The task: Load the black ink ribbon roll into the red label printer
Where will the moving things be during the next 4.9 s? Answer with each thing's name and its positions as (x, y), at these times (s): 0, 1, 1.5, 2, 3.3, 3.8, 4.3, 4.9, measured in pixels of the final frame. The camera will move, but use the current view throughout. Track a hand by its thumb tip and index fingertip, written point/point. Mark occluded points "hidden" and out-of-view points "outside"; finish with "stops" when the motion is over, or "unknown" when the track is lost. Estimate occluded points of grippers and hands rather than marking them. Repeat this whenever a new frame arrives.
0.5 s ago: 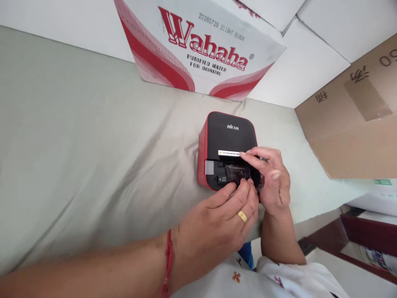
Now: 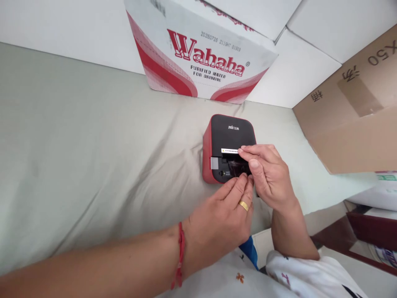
black ink ribbon roll: hidden hidden hidden (264, 177) (264, 177) (303, 176) (236, 140) (229, 143)
left hand: (247, 204)/(251, 191) (244, 222)/(247, 206) (275, 258)/(261, 261) (210, 151)/(204, 127) (213, 158)/(212, 124) (216, 157)/(212, 124) (216, 157)/(213, 125) (225, 181)/(241, 173)
right hand: (250, 161)/(234, 154) (222, 176)/(213, 170) (211, 164)/(224, 185) (244, 138)/(237, 139) (269, 154)/(266, 147) (298, 181)/(288, 169) (239, 143)/(230, 133) (231, 143)/(223, 131)

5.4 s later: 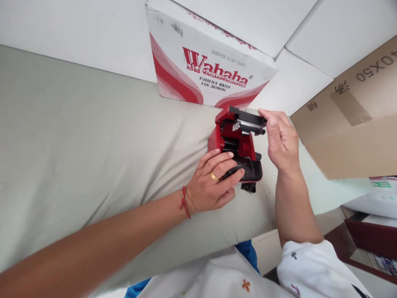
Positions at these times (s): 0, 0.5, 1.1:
black ink ribbon roll: (232, 147) (243, 167) (240, 167)
left hand: (229, 184)/(248, 177) (229, 185)/(244, 175) (216, 161)/(230, 145)
right hand: (270, 118)/(254, 111) (255, 155)/(241, 153) (254, 156)/(240, 155)

